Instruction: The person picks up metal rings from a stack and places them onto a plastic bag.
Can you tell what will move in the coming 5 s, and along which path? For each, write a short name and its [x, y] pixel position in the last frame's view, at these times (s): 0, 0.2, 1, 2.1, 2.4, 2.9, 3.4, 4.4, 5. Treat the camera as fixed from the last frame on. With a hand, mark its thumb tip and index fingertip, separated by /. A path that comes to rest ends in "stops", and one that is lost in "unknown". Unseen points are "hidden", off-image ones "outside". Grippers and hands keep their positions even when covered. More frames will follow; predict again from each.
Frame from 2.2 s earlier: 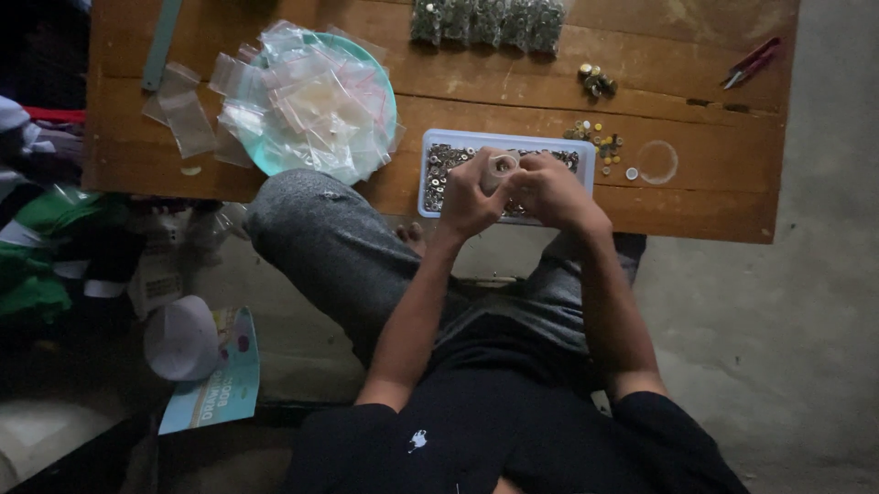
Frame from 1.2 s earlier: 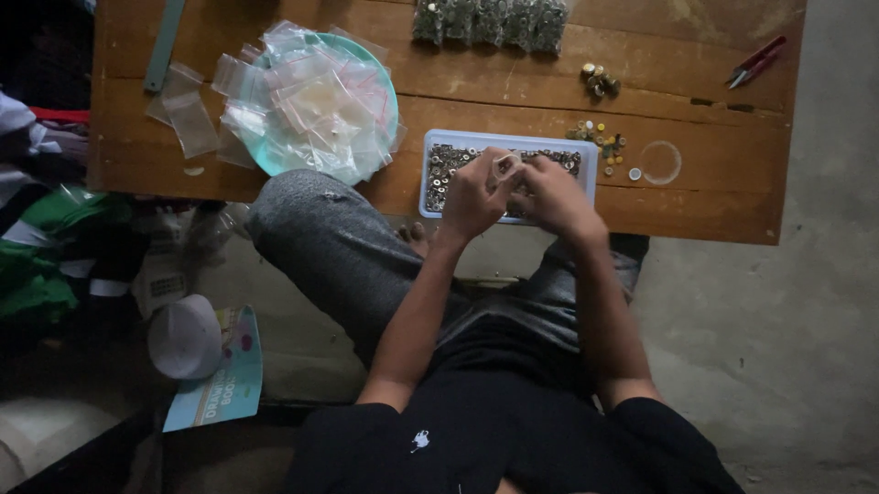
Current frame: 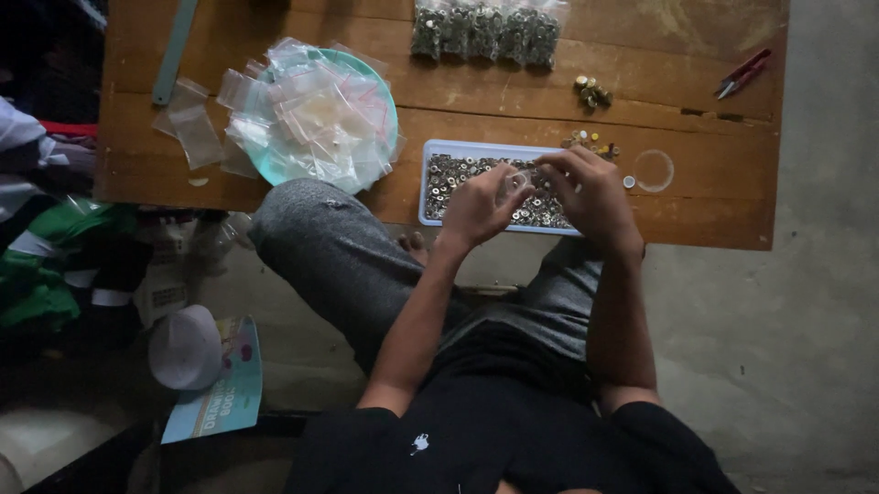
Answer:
small clear zip bag with metal rings: [514, 184] [505, 177] [501, 177] [478, 178] [499, 180] [505, 181] [491, 174] [503, 175] [496, 170]
left hand: [531, 190]/[516, 184] [527, 179]/[513, 180] [525, 177]/[510, 173] [482, 158]/[485, 177] [516, 176]/[502, 184] [528, 186]/[510, 185] [507, 163]/[500, 179] [521, 187]/[515, 164] [519, 174]/[499, 147]
right hand: [541, 171]/[531, 161] [531, 195]/[531, 190] [540, 182]/[532, 163] [484, 223]/[483, 215] [525, 182]/[521, 172] [532, 166]/[525, 157] [501, 213]/[493, 199] [540, 180]/[535, 168] [518, 198]/[515, 193]

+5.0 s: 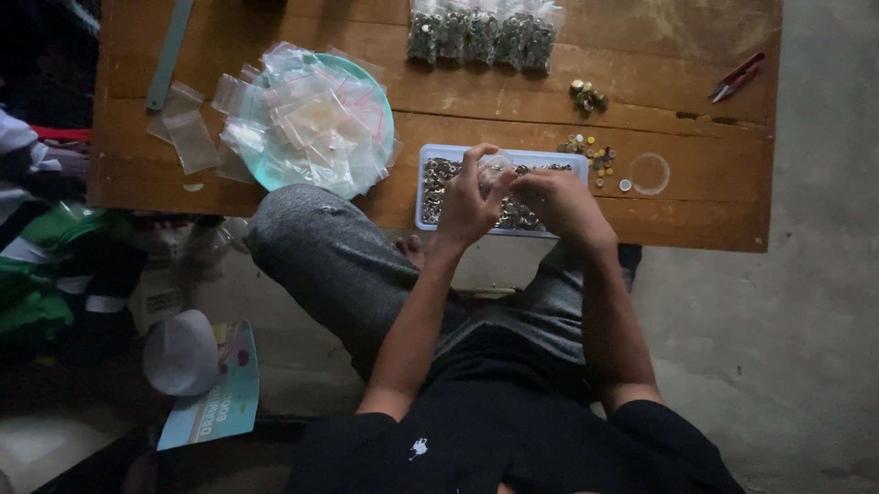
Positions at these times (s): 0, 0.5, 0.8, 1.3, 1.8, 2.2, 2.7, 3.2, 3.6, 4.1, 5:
small clear zip bag with metal rings: [494, 172] [512, 185] [510, 186] [505, 183] [507, 183] [506, 186] [509, 178] [495, 172] [503, 181] [514, 183] [516, 191]
left hand: [518, 175]/[498, 148] [527, 191]/[520, 176] [527, 196]/[519, 181] [519, 187]/[506, 189] [523, 186]/[514, 179] [529, 194]/[523, 180] [524, 194]/[519, 175] [519, 177]/[512, 158] [526, 181]/[518, 172] [529, 194]/[524, 182] [535, 197]/[528, 191]
right hand: [517, 199]/[513, 195] [539, 177]/[524, 171] [528, 177]/[519, 169] [530, 182]/[522, 175] [540, 160]/[536, 154] [524, 187]/[521, 177] [541, 170]/[539, 155] [500, 210]/[499, 193] [537, 186]/[527, 174] [539, 175]/[534, 161] [532, 185]/[528, 176]

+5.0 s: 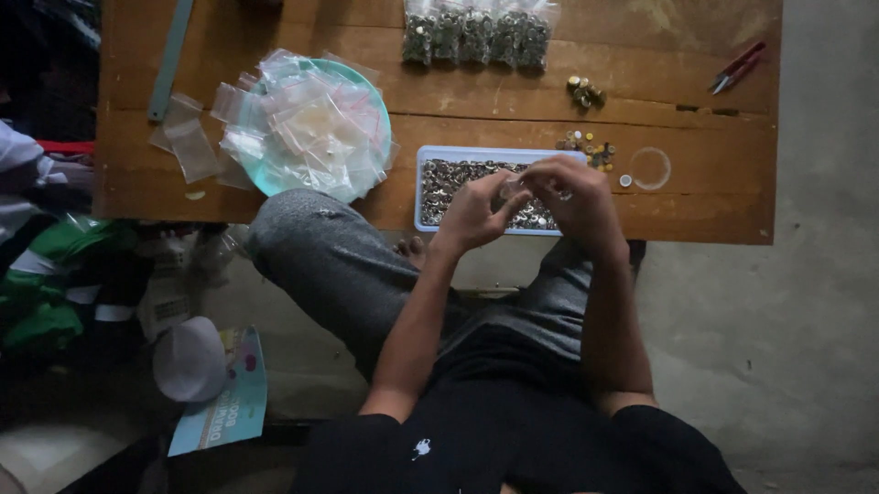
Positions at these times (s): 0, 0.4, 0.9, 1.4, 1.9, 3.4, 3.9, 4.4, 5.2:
small clear zip bag with metal rings: [510, 191] [505, 178] [490, 166] [481, 163] [490, 169] [507, 181] [492, 177] [489, 176] [509, 186]
left hand: [528, 197]/[522, 191] [521, 190]/[515, 166] [510, 171]/[504, 145] [507, 166]/[492, 135] [512, 168]/[504, 159] [525, 183]/[513, 173] [505, 165]/[502, 176] [517, 173]/[494, 162] [532, 197]/[518, 183]
right hand: [524, 184]/[519, 175] [538, 174]/[536, 161] [502, 209]/[501, 198] [510, 187]/[504, 178] [513, 180]/[515, 173] [546, 162]/[537, 151] [502, 195]/[498, 178] [512, 199]/[507, 184] [529, 179]/[523, 167]

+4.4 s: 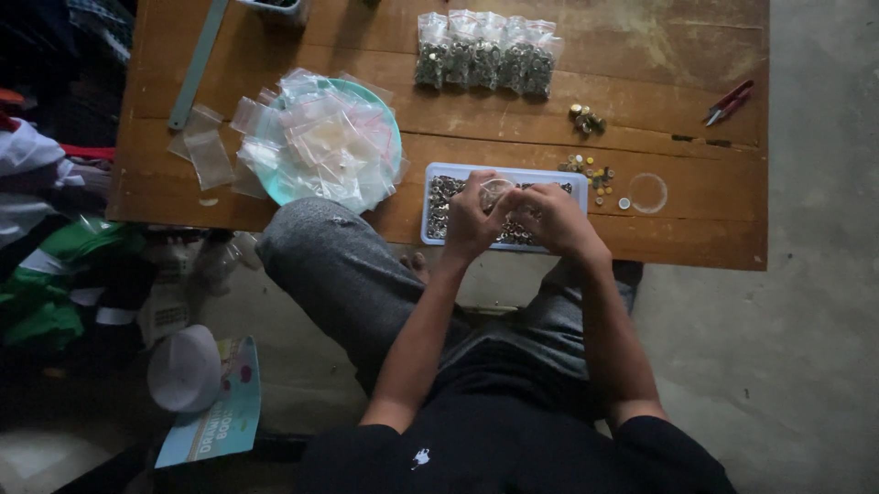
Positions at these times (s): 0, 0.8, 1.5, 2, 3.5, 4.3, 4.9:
small clear zip bag with metal rings: [494, 195] [513, 206] [507, 200] [497, 185] [499, 189] [518, 198] [506, 193]
left hand: [521, 193]/[499, 183] [535, 217]/[521, 203] [531, 203]/[520, 194] [522, 193]/[514, 171] [527, 192]/[512, 186] [539, 208]/[528, 194] [528, 188]/[519, 193]
right hand: [515, 219]/[510, 204] [532, 199]/[527, 187] [543, 206]/[542, 194] [515, 215]/[519, 181] [538, 220]/[521, 202] [541, 192]/[536, 191] [524, 209]/[526, 192]

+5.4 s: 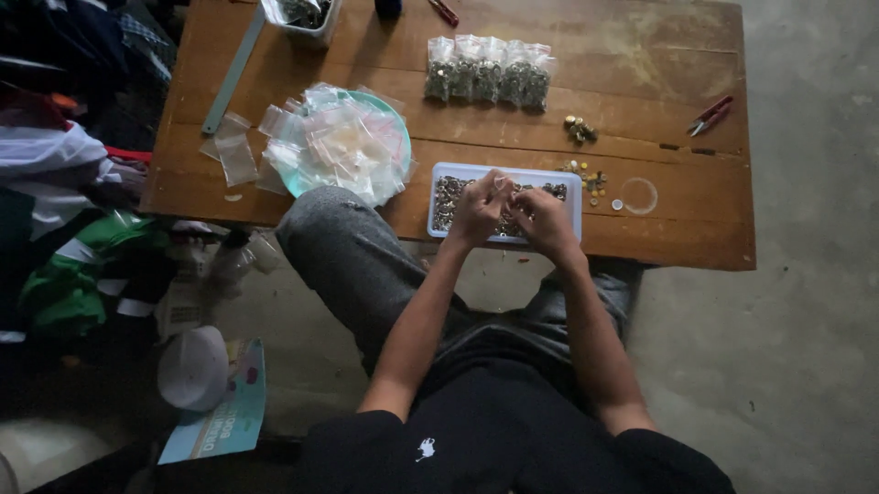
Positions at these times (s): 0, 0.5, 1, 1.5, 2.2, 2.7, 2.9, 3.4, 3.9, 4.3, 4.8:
small clear zip bag with metal rings: [499, 187] [511, 194] [506, 192] [480, 177] [488, 192] [506, 200] [508, 202] [496, 179] [488, 193] [503, 200] [488, 189]
left hand: [516, 183]/[516, 194] [535, 202]/[516, 195] [528, 207]/[518, 186] [497, 177]/[489, 159] [511, 186]/[499, 188] [527, 204]/[511, 194] [533, 212]/[525, 193] [519, 197]/[506, 175] [505, 202]/[489, 187] [517, 213]/[502, 201] [500, 208]/[503, 185]
right hand: [507, 215]/[509, 203] [533, 181]/[537, 171] [538, 182]/[535, 175] [489, 223]/[490, 200] [528, 214]/[516, 207] [526, 188]/[518, 182] [521, 199]/[516, 192] [522, 219]/[526, 205] [518, 210]/[513, 202] [520, 187]/[509, 168] [505, 211]/[504, 199]

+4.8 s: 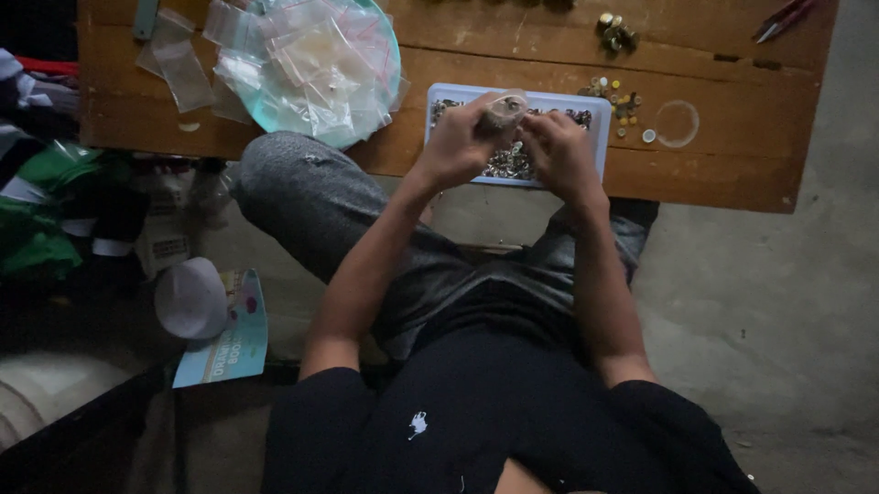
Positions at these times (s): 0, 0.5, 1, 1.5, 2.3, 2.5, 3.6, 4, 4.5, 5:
small clear zip bag with metal rings: [503, 114] [507, 102] [512, 111] [505, 100] [517, 124] [515, 134] [518, 121] [483, 110] [478, 118] [506, 125]
left hand: [517, 139]/[522, 109] [528, 114]/[529, 90] [534, 129]/[531, 92] [529, 126]/[524, 85] [543, 140]/[532, 143] [545, 146]/[528, 151] [540, 140]/[536, 112] [504, 110]/[504, 111] [505, 111]/[503, 120] [533, 126]/[522, 127]
right hand: [521, 138]/[520, 123] [532, 125]/[532, 121] [534, 128]/[533, 125] [536, 128]/[534, 125] [531, 131]/[531, 125] [493, 138]/[491, 124] [536, 120]/[517, 88] [506, 134]/[502, 135] [487, 167]/[498, 146] [527, 149]/[525, 150]

